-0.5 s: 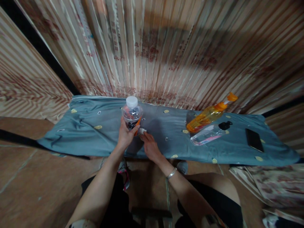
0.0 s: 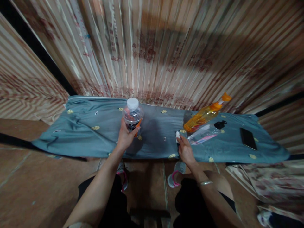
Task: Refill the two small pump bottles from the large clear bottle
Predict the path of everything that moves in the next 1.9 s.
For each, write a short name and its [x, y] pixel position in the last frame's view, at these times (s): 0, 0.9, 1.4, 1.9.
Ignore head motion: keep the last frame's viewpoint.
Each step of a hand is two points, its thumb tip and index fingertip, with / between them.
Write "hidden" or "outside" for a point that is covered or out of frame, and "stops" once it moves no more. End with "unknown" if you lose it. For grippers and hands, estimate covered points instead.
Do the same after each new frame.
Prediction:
small white wipe: [178, 136] [143, 141] [176, 131] [150, 124]
right hand: [180, 145]/[175, 138] [148, 152]/[140, 144] [178, 139]/[174, 132] [151, 132]/[147, 126]

